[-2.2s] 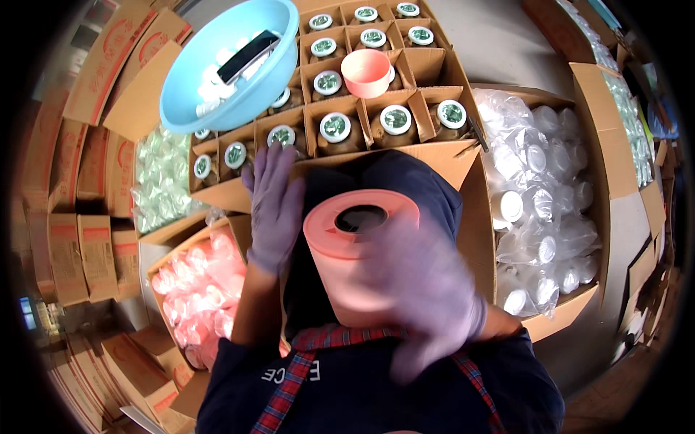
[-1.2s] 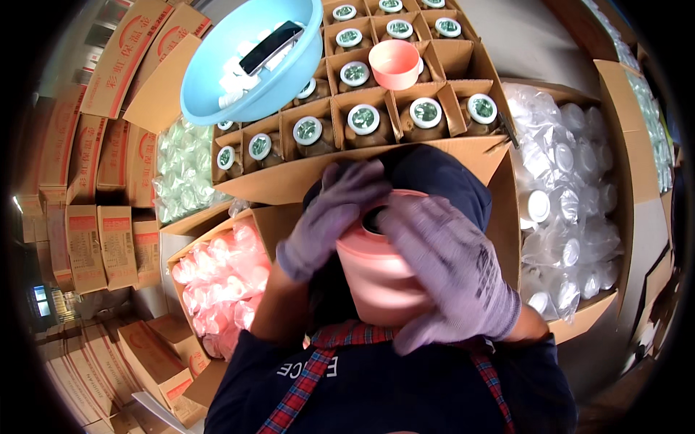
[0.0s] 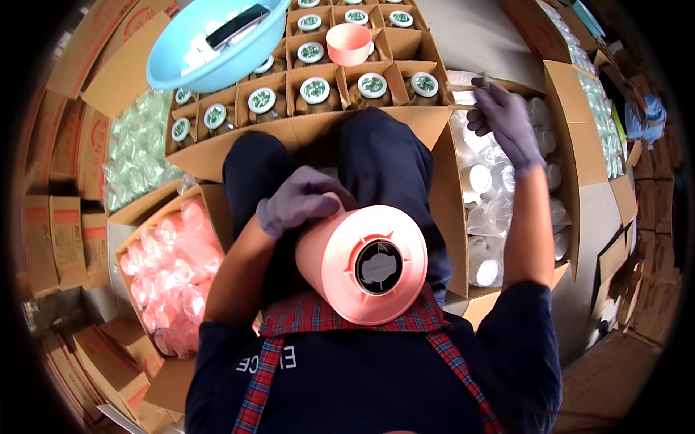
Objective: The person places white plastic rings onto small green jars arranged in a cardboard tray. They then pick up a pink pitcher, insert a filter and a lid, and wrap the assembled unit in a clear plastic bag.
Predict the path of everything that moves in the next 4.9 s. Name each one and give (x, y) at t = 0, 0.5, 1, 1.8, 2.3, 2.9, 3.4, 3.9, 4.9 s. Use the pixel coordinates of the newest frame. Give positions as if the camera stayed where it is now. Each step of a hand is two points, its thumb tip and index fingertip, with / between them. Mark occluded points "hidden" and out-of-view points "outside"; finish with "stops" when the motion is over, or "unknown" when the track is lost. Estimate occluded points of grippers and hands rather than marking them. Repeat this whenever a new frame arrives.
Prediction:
pink pitcher with handle: (358, 261) (358, 277) (362, 274) (326, 191) (354, 199) (344, 218) (341, 207) (345, 212) (343, 232)
small metal hand tool: (483, 82) (404, 319) (423, 264) (450, 96) (452, 103) (454, 112) stops
white plastic stopper: hidden hidden hidden hidden hidden (317, 162) (339, 153) (339, 153) hidden
pink cup-shaped lid: (349, 44) (349, 44) (349, 44) (349, 44) (349, 44) (349, 44) (349, 44) (333, 99) (382, 139)
left hand: (336, 205)/(349, 204) (373, 221)/(378, 220) (347, 269)/(337, 242) (311, 239)/(291, 224) (319, 222)/(306, 218) (289, 230)/(288, 227) (299, 216)/(299, 214) (301, 216)/(301, 215) (405, 270)/(381, 217)
right hand: (473, 102)/(470, 107) (424, 308)/(415, 295) (421, 269)/(425, 263) (438, 102)/(450, 93) (242, 36)/(250, 29) (337, 167)/(295, 140) (334, 83)/(315, 36) (345, 99)/(341, 60) (395, 123)/(404, 110)

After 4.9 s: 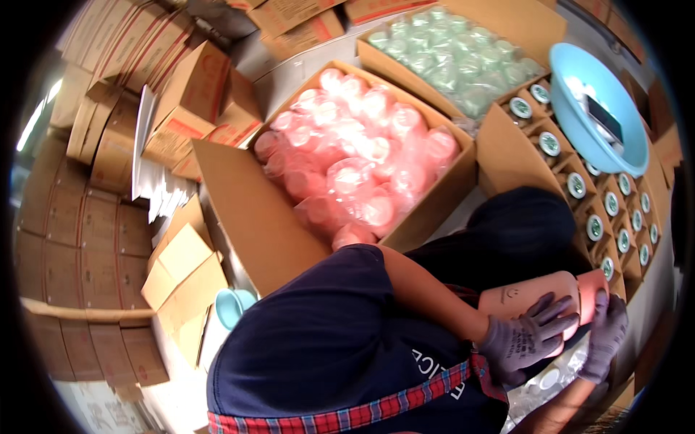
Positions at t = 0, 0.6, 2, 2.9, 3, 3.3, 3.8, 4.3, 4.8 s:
pink pitcher with handle: (529, 309) (532, 314) (533, 320) (533, 320) (533, 320) (533, 320) (533, 320) (552, 316) (546, 312)
pink cup-shaped lid: (591, 295) (589, 282) (586, 288) (586, 288) (586, 288) (586, 288) (586, 288) (593, 275) (591, 280)
clear plastic bag: hidden (298, 177) (665, 193) (630, 247) (646, 261) (646, 247) (623, 254) (608, 302) (566, 287)
left hand: (518, 369)/(556, 332) (294, 180)/(286, 179) (646, 220)/(647, 201) (593, 281)/(618, 243) (597, 297)/(632, 240) (631, 190)/(648, 162) (555, 263)/(555, 265) (492, 330)/(508, 330) (543, 299)/(560, 268)
right hand: (606, 299)/(608, 296) (601, 288)/(602, 272) (655, 263)/(660, 251) (654, 276)/(645, 277) (656, 265)/(646, 267) (646, 300)/(634, 301) (586, 335)/(575, 325) (517, 370)/(523, 361) (496, 385)/(492, 376)

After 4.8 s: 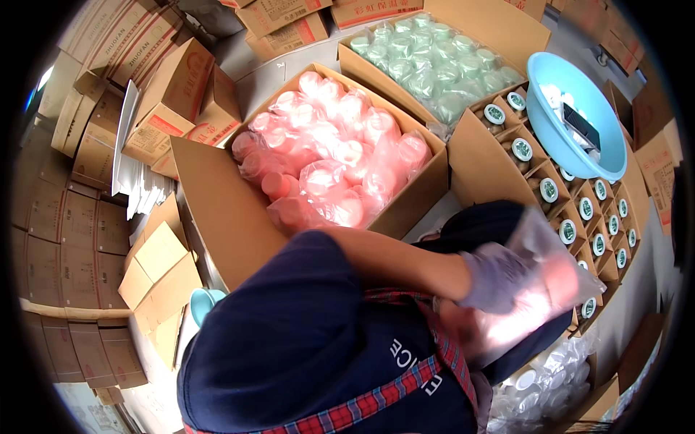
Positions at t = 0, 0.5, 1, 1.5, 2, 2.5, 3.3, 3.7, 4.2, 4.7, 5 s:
pink pitcher with handle: (513, 309) (282, 120) (293, 145) (299, 154) (299, 154) (299, 154) (299, 154) (299, 154) (299, 154) (299, 154) hidden
clear plastic bag: (532, 284) (290, 120) (294, 142) (299, 154) (299, 154) (299, 154) (299, 154) (299, 154) (299, 154) (299, 154) hidden
pink pitcher with handle: (280, 187) (280, 187) (280, 187) (280, 187) (280, 187) (251, 178) (270, 188) (549, 297) (527, 304) (526, 304) (523, 299)
round pink pitcher base with black plug: hidden hidden hidden hidden hidden hidden (226, 179) (615, 270) (573, 281) stops
left hand: (510, 296)/(528, 267) (270, 147)/(270, 144) (295, 171)/(294, 168) (306, 193)/(306, 193) (297, 196)/(296, 192) (266, 179)/(271, 175) (273, 153)/(288, 148) (521, 269)/(546, 244) (286, 192)/(288, 195) (287, 199)/(282, 201) (317, 171)/(319, 169)
right hand: (464, 382)/(460, 373) (494, 335)/(490, 324) (488, 324)/(484, 312) (483, 302)/(481, 290) (489, 322)/(489, 309) (494, 328)/(497, 310) (503, 316)/(508, 295) (597, 319)/(614, 293) (578, 302)/(581, 297) (580, 299)/(582, 293) (578, 286)/(583, 283)

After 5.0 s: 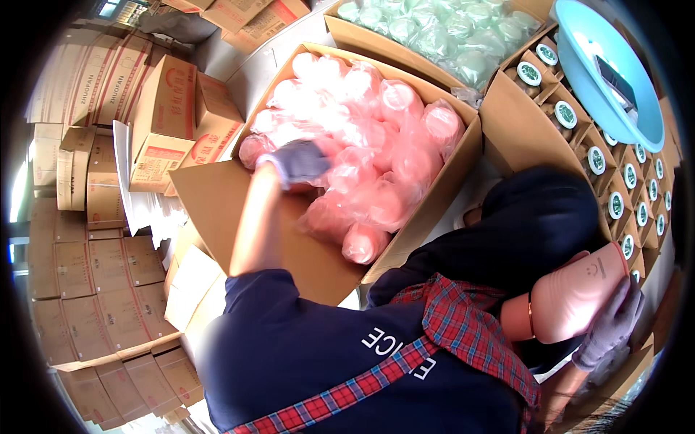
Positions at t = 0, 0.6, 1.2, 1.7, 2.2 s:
round pink pitcher base with black plug: (623, 266) (607, 267) (655, 216) (648, 218) (648, 213)
left hand: (339, 176)/(340, 172) (599, 204)/(603, 191) (651, 215)/(656, 197) (646, 221)/(650, 195) (645, 226)/(652, 196)
right hand: (627, 279)/(631, 273) (613, 322)/(624, 289) (655, 236)/(666, 220) (647, 230)/(657, 221) (645, 229)/(656, 216)

